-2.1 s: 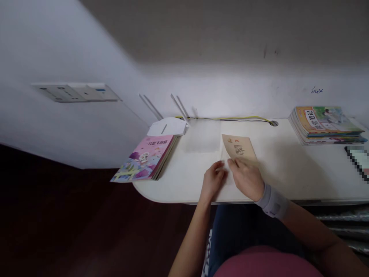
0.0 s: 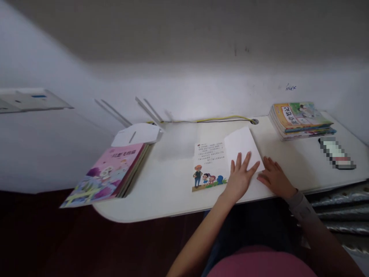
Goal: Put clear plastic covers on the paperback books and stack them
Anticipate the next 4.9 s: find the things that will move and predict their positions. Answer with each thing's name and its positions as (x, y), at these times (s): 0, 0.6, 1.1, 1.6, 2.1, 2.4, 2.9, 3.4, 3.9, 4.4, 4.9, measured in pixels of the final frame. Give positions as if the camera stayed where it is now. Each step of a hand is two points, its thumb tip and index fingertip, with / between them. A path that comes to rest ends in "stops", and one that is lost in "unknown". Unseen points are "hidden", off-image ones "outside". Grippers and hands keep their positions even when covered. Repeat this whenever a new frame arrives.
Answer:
clear plastic book cover: (227, 163) (229, 164) (230, 165) (231, 165) (230, 165) (229, 164) (233, 165) (234, 164) stops
left hand: (249, 174)/(258, 162) (252, 174)/(257, 166) (256, 175)/(261, 166) (256, 177)/(259, 165) (208, 169)/(201, 158) (201, 168)/(190, 157) (198, 170)/(198, 162) (224, 187)/(225, 177) (242, 191)/(243, 179) (208, 167)/(204, 156) (249, 171)/(246, 155)
right hand: (258, 177)/(259, 169) (263, 177)/(259, 166) (263, 177)/(261, 164) (261, 178)/(261, 165) (236, 183)/(237, 164) (237, 184)/(238, 165) (242, 182)/(242, 165) (243, 182)/(243, 166) (248, 181)/(244, 170) (259, 178)/(256, 167) (264, 160)/(264, 146)

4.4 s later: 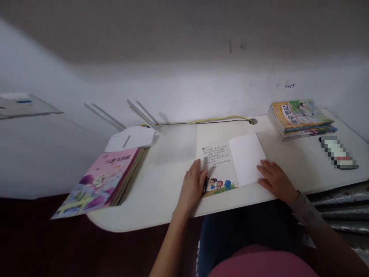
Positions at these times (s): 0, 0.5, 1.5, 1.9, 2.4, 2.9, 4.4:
yellow illustrated paperback book: (233, 164) (232, 166) (236, 163) (238, 163) (235, 166) (239, 165) (241, 165)
left hand: (206, 172)/(202, 161) (249, 175)/(245, 158) (260, 169)/(255, 151) (215, 176)/(207, 161) (203, 178)/(204, 168) stops
right hand: (259, 182)/(256, 170) (264, 162)/(264, 147) (262, 165)/(262, 149) (256, 168)/(253, 155) (231, 193)/(229, 171) (238, 190)/(235, 170) (241, 191)/(238, 170)

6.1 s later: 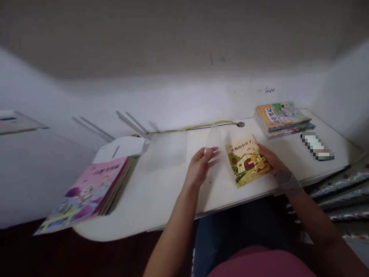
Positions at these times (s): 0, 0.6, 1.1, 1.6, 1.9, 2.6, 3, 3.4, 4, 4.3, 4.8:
yellow illustrated paperback book: (248, 161) (249, 161) (250, 159) (242, 160) (242, 160) (241, 162) stops
clear plastic book cover: (219, 158) (221, 167) (221, 166) (219, 165) (211, 167) (209, 168) (208, 169) (208, 169) stops
left hand: (213, 150)/(212, 154) (216, 172)/(215, 159) (244, 180)/(233, 166) (235, 181)/(230, 167) (215, 176)/(209, 164) (217, 177)/(209, 164) (218, 177)/(207, 164) (215, 159)/(212, 151) stops
right hand: (256, 150)/(251, 144) (259, 156)/(258, 149) (267, 154)/(262, 152) (232, 161)/(226, 152) (222, 169)/(216, 162) (223, 150)/(224, 138) (223, 153)/(223, 145) (224, 152)/(225, 145) (224, 155)/(226, 149) (223, 155)/(225, 148) (221, 154)/(221, 148)

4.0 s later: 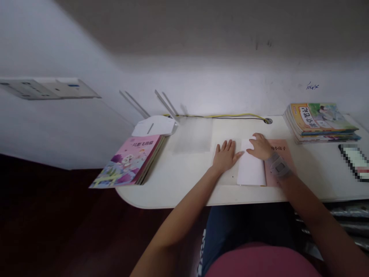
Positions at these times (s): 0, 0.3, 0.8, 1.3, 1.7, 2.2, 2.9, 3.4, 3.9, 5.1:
yellow illustrated paperback book: (265, 162) (266, 163) (265, 163) (264, 165) (263, 166) (261, 166) (260, 166) (259, 167) (258, 167) (255, 170)
clear plastic book cover: (232, 162) (232, 163) (232, 164) (232, 166) (231, 168) (231, 168) (230, 168) (230, 169) (231, 170) (254, 169)
left hand: (241, 153)/(234, 142) (241, 153)/(235, 142) (242, 155)/(236, 143) (238, 161)/(229, 147) (226, 169)/(218, 156) (226, 170)/(219, 156) (223, 171)/(216, 158) (225, 171)/(217, 157) (224, 171)/(214, 156) (257, 172)/(253, 154)
right hand: (248, 150)/(250, 144) (247, 150)/(249, 143) (245, 148)/(246, 142) (252, 158)/(254, 141) (250, 169)/(252, 148) (247, 164)/(250, 147) (251, 170)/(253, 152) (245, 171)/(251, 152) (241, 171)/(247, 152) (276, 162)/(273, 155)

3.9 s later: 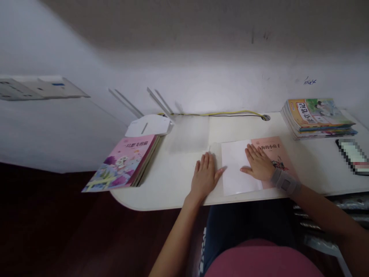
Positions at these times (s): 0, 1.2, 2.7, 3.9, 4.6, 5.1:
yellow illustrated paperback book: (257, 165) (253, 168) (251, 158) (249, 159) stops
clear plastic book cover: (229, 168) (252, 166) (251, 158) (249, 158) stops
left hand: (222, 169)/(211, 155) (256, 169)/(251, 152) (246, 160)/(244, 145) (231, 150)/(227, 145) (228, 147)/(225, 152) (234, 149)/(237, 146)
right hand: (240, 169)/(245, 149) (274, 159)/(271, 152) (237, 159)/(235, 146) (259, 147)/(257, 139) (262, 141)/(267, 146) (246, 155)/(241, 148)

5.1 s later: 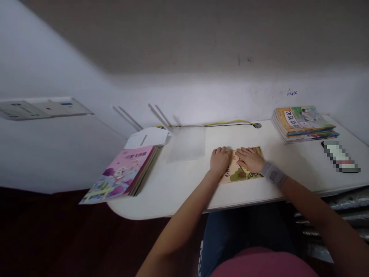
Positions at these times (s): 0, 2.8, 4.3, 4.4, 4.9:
yellow illustrated paperback book: (241, 165) (298, 116) (301, 119) stops
clear plastic book cover: (241, 165) (298, 116) (301, 119) stops
clear plastic book cover: (187, 145) (187, 145) (223, 127) (230, 123) (232, 165)
left hand: (228, 155)/(231, 153) (284, 117)/(280, 113) (215, 146)/(216, 149) (219, 149)/(221, 149) (198, 179)/(196, 172)
right hand: (239, 160)/(235, 154) (261, 147)/(259, 145) (233, 165)/(240, 145) (235, 160)/(243, 141) (242, 177)/(239, 165)

